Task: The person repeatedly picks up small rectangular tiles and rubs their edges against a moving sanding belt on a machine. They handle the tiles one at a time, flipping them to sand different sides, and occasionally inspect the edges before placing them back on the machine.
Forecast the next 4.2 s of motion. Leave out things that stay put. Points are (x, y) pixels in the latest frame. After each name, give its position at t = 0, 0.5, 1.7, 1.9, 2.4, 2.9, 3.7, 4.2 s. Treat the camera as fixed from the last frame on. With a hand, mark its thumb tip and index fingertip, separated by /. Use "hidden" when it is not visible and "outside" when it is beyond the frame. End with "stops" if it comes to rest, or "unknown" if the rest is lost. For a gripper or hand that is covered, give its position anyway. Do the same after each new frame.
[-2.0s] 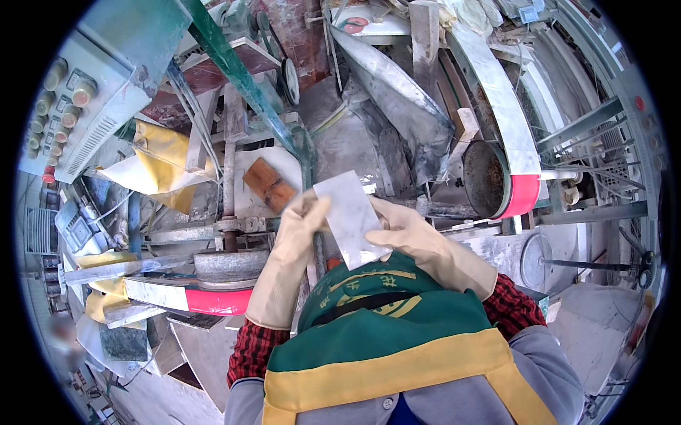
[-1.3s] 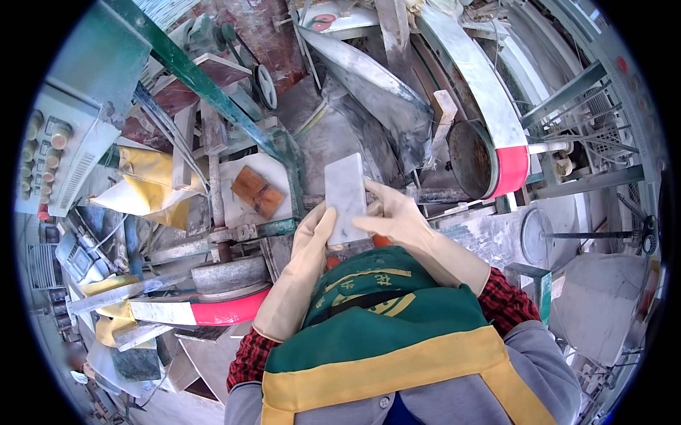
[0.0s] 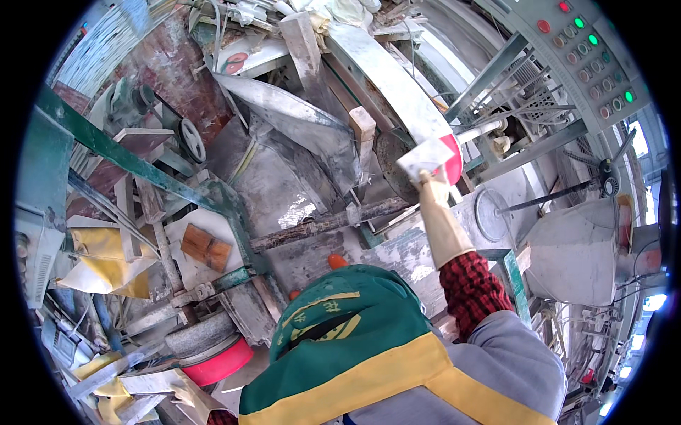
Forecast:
white marble tile: (426, 160) (443, 149) hidden hidden hidden hidden hidden hidden
white marble tile: hidden hidden (180, 372) (182, 375) (158, 378) (161, 374) (168, 378) (225, 260)
left hand: (173, 366)/(163, 379) (177, 358)/(168, 370) (189, 353)/(177, 365) (190, 365)/(177, 380) (160, 365)/(153, 381) (167, 358)/(152, 372) (172, 359)/(156, 366) (244, 285)/(214, 248)
right hand: (421, 169)/(433, 156) (439, 157)/(453, 148) (358, 231)/(356, 217) (355, 226)/(353, 214) (353, 229)/(350, 217) (362, 241)/(358, 231) (366, 261)/(364, 250) (225, 270)/(229, 242)

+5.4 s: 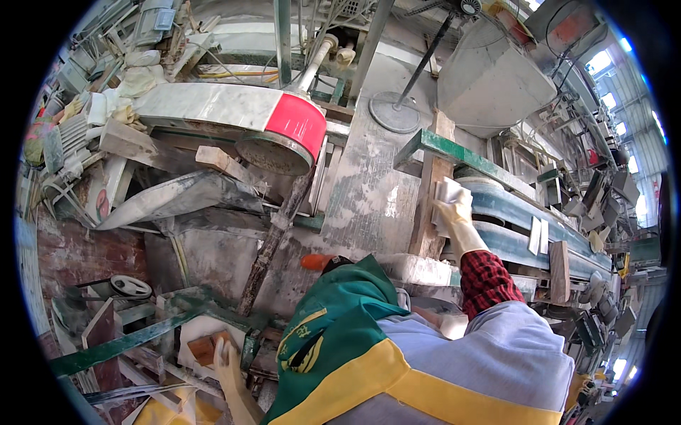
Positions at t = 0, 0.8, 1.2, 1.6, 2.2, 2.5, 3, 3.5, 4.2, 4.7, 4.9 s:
white marble tile: hidden hidden hidden outside outside outside outside (230, 390) (233, 384) (215, 353) (216, 333)
left hand: (231, 347)/(222, 338) (253, 352)/(250, 347) (267, 361)/(256, 358) outside outside outside outside (238, 402)/(234, 388) (234, 391)/(237, 378) (231, 357)/(222, 348) (196, 344)/(201, 338)
right hand: (437, 202)/(459, 190) (458, 186)/(467, 171) (312, 196)/(300, 190) (249, 266)/(239, 262) (286, 221)/(281, 219) (287, 221)/(283, 219) (248, 309)/(240, 305) (239, 387)/(221, 381) (245, 380)/(227, 362) (228, 348)/(222, 339) (224, 331)/(217, 328)

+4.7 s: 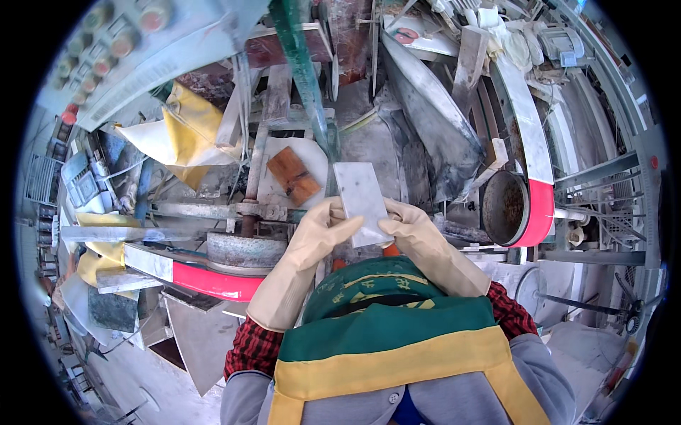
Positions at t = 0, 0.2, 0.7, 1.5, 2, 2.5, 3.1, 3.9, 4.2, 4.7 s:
white marble tile: (362, 203) (379, 200) (531, 183) hidden hidden hidden hidden hidden hidden hidden
white marble tile: hidden hidden hidden hidden (179, 272) (181, 268) (184, 271) (283, 222) (298, 224) (327, 210)
left hand: (359, 221)/(358, 207) (347, 173)/(346, 175) (291, 195)/(292, 196) (263, 217)/(260, 211) (195, 264)/(166, 273) (195, 256)/(170, 263) (204, 260)/(181, 263) (315, 240)/(273, 213) (285, 218)/(291, 213) (312, 201)/(323, 205)
right hand: (384, 222)/(367, 206) (403, 216)/(383, 201) (523, 190)/(529, 185) (518, 170)/(522, 165) (428, 210)/(422, 199) (429, 227)/(426, 217) (417, 229)/(412, 218) (294, 228)/(281, 209) (311, 233)/(308, 228) (338, 201)/(338, 180)

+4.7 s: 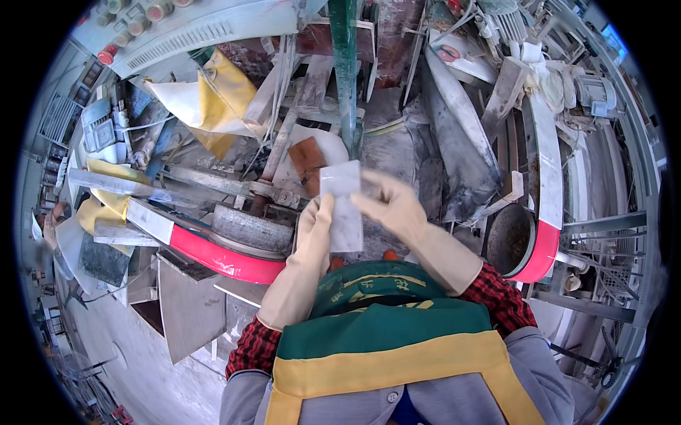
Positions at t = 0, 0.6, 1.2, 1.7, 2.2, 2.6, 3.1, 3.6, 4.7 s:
white marble tile: (342, 206) (370, 200) (400, 197) (538, 227) (542, 228) hidden hidden hidden hidden
left hand: (329, 195)/(339, 200) (376, 232)/(371, 185) (377, 207)/(376, 182) (217, 242)/(195, 238) (218, 245)/(196, 243) (228, 249)/(205, 244) (247, 252)/(219, 249) (254, 261)/(222, 257) (284, 244)/(269, 224)
right hand: (355, 199)/(358, 179) (387, 230)/(380, 204) (421, 224)/(404, 207) (527, 233)/(533, 231) (532, 226)/(530, 233) (525, 220)/(523, 219) (341, 307)/(332, 284) (369, 362)/(359, 340) (380, 203)/(389, 191)

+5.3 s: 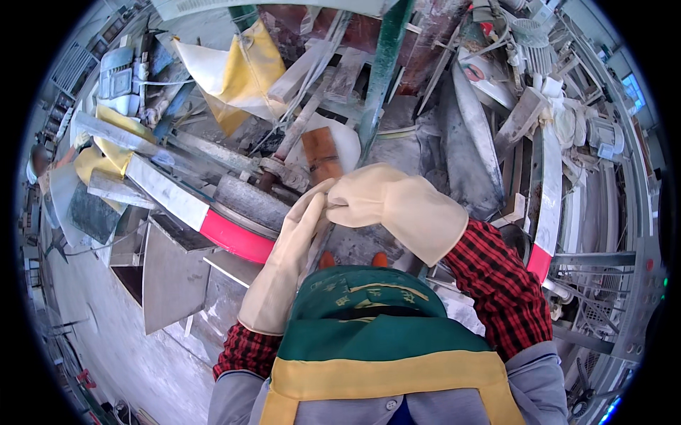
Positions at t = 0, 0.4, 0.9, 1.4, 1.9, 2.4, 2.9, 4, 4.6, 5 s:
white marble tile: hidden hidden hidden hidden (199, 215) (201, 216) (206, 217) (504, 233) (539, 251) hidden
left hand: (321, 195)/(331, 184) (279, 216)/(282, 230) (239, 224)/(242, 238) (234, 217)/(239, 231) (214, 207)/(188, 206) (218, 208)/(191, 208) (230, 212)/(192, 213) (243, 214)/(231, 190) (223, 227)/(201, 211) (223, 218)/(193, 216)
right hand: (336, 212)/(352, 212) (379, 221)/(409, 233) (446, 336)/(474, 340) (443, 359)/(472, 353) (447, 361)/(475, 352) (518, 360)/(530, 350) (482, 227)/(484, 253) (499, 244)/(511, 235) (521, 251)/(527, 254) (535, 269)/(532, 259)

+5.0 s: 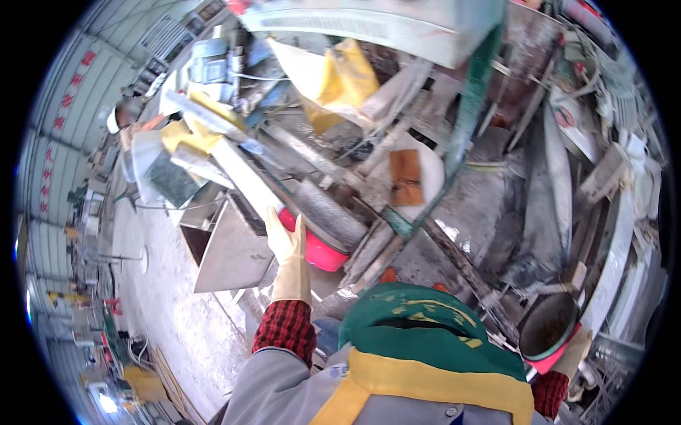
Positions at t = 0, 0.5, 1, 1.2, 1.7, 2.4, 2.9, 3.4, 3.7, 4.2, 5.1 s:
white marble tile: (269, 204) (265, 206) (336, 212) (392, 217) (442, 247) (452, 238) (453, 254) (565, 288) (590, 328) (589, 328) hidden
white marble tile: hidden hidden hidden hidden hidden hidden hidden (253, 195) (253, 195) (256, 199) (263, 215)
left hand: (295, 221)/(267, 213) (289, 210)/(260, 203) (347, 245)/(323, 203) (398, 252)/(378, 199) (424, 248)/(437, 233) (431, 245)/(441, 221) (418, 192)/(422, 189) (282, 207)/(261, 199) (282, 204)/(262, 198) (273, 200)/(245, 194) (278, 214)/(258, 206)
right hand: (577, 340)/(578, 328) (534, 290)/(535, 283) (411, 250)/(409, 231) (393, 241)/(398, 206) (465, 217)/(463, 224) (451, 260)/(447, 243) (461, 280)/(444, 263) (548, 301)/(554, 293) (580, 326)/(581, 330) (582, 325)/(579, 328) (478, 274)/(478, 263)

